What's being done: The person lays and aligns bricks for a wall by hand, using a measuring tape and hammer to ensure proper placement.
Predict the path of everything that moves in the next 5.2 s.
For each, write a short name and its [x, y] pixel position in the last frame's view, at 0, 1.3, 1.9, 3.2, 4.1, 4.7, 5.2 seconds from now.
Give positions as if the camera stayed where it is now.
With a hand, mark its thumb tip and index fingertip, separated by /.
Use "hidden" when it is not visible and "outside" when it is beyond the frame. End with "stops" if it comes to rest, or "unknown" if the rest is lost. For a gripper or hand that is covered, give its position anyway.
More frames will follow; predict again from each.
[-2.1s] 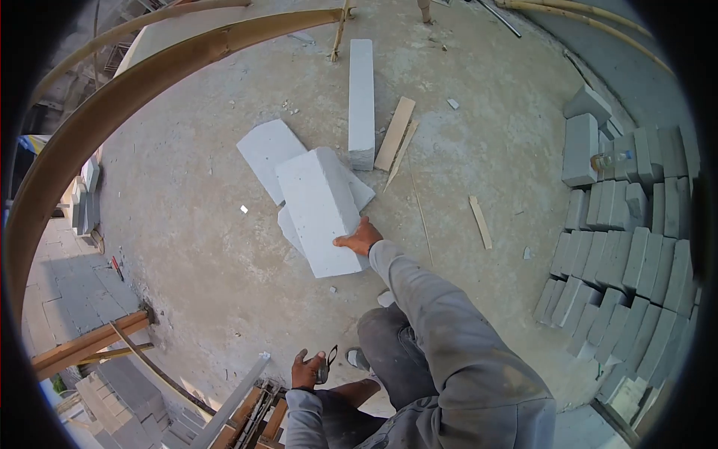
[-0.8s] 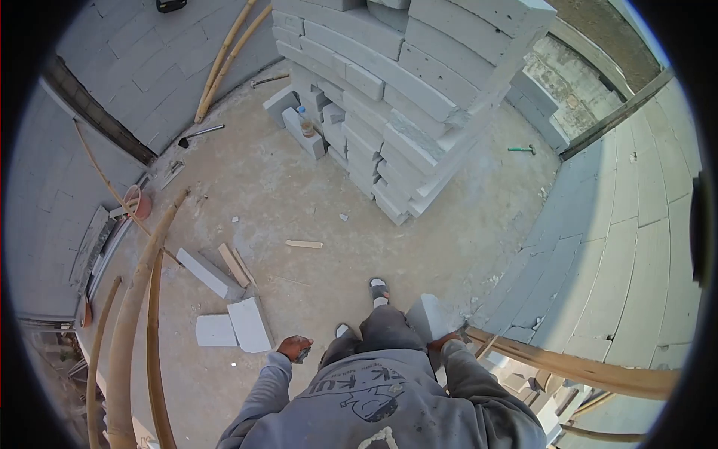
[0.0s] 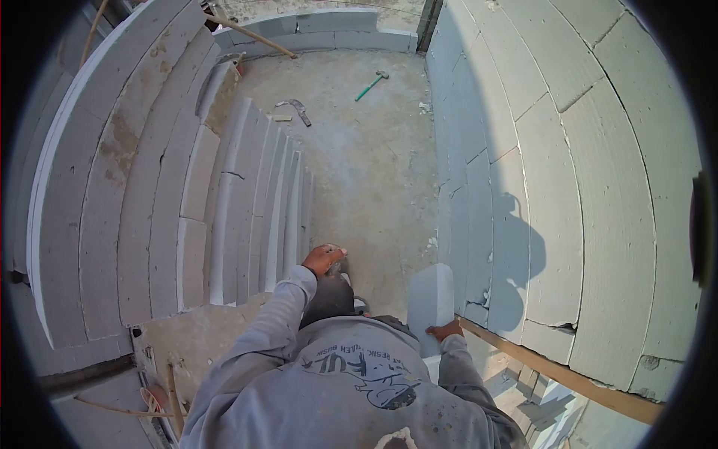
white lightweight concrete block: [431, 303] [418, 63] [352, 43] [288, 73] [297, 79] [282, 85] [280, 71]
small tape measure: [333, 253] [319, 36] [268, 39] [261, 97] [267, 93] stops
curved metal sickle: [300, 109] [300, 109] [300, 109] [300, 109] [300, 109] [269, 103] [277, 78]
left hand: [344, 252]/[341, 255] [326, 65]/[321, 74] [281, 62]/[275, 72] [269, 114]/[267, 119] [293, 125]/[291, 128] [274, 112]/[273, 117] [282, 74]/[278, 75]
right hand: [430, 332]/[453, 326] [423, 68]/[439, 68] [356, 39]/[363, 34] [294, 73]/[298, 66] [307, 78]/[314, 80] [288, 94]/[293, 100] [277, 78]/[280, 82]

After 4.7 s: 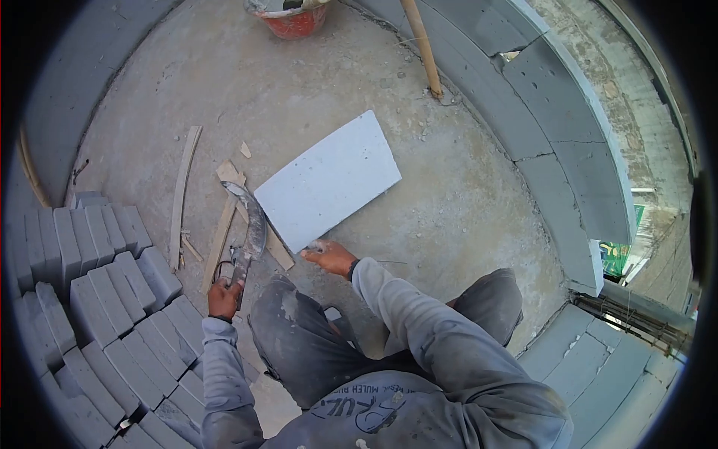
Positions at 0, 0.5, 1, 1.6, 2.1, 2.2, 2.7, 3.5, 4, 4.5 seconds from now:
white lightweight concrete block: [329, 182] [334, 179] [326, 181] [316, 196] stops
curved metal sickle: [255, 228] [311, 192] [408, 177] [399, 186] [390, 181] [400, 163] [382, 189] [392, 165] [415, 187] [385, 202]
left hand: [240, 284]/[232, 292] [304, 250]/[288, 242] [293, 225]/[278, 222] [339, 227]/[315, 199] [341, 226]/[321, 194] [341, 226]/[325, 193] [338, 211]/[346, 187] stops
right hand: [306, 252]/[317, 249] [292, 222]/[307, 220] [407, 219]/[411, 213] [393, 251]/[401, 244] [384, 242]/[392, 240] [387, 228]/[395, 227] [378, 242]/[386, 243] [380, 222]/[384, 228] [400, 240]/[403, 247] [389, 252]/[393, 256]

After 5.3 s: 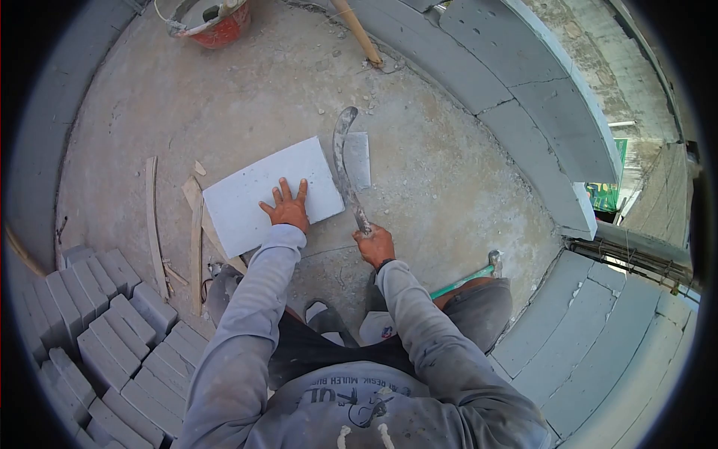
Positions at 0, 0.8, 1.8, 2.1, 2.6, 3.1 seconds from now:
white lightweight concrete block: [273, 195] [273, 196] [285, 195] [284, 201] [269, 216] [279, 210]
small tape measure: [215, 269] [215, 269] hidden hidden hidden [213, 217]
curved metal sickle: [343, 174] [371, 152] [398, 177] [397, 186] stops
left hand: [301, 216]/[304, 182] [304, 219]/[303, 181] [260, 168]/[245, 160] [256, 177]/[241, 178] [218, 236]/[211, 229] [215, 215]/[210, 221]
right hand: [357, 231]/[362, 229] [362, 214]/[367, 212] [397, 223]/[412, 218] [354, 238]/[368, 227] [324, 223]/[334, 208] [353, 257]/[366, 249]

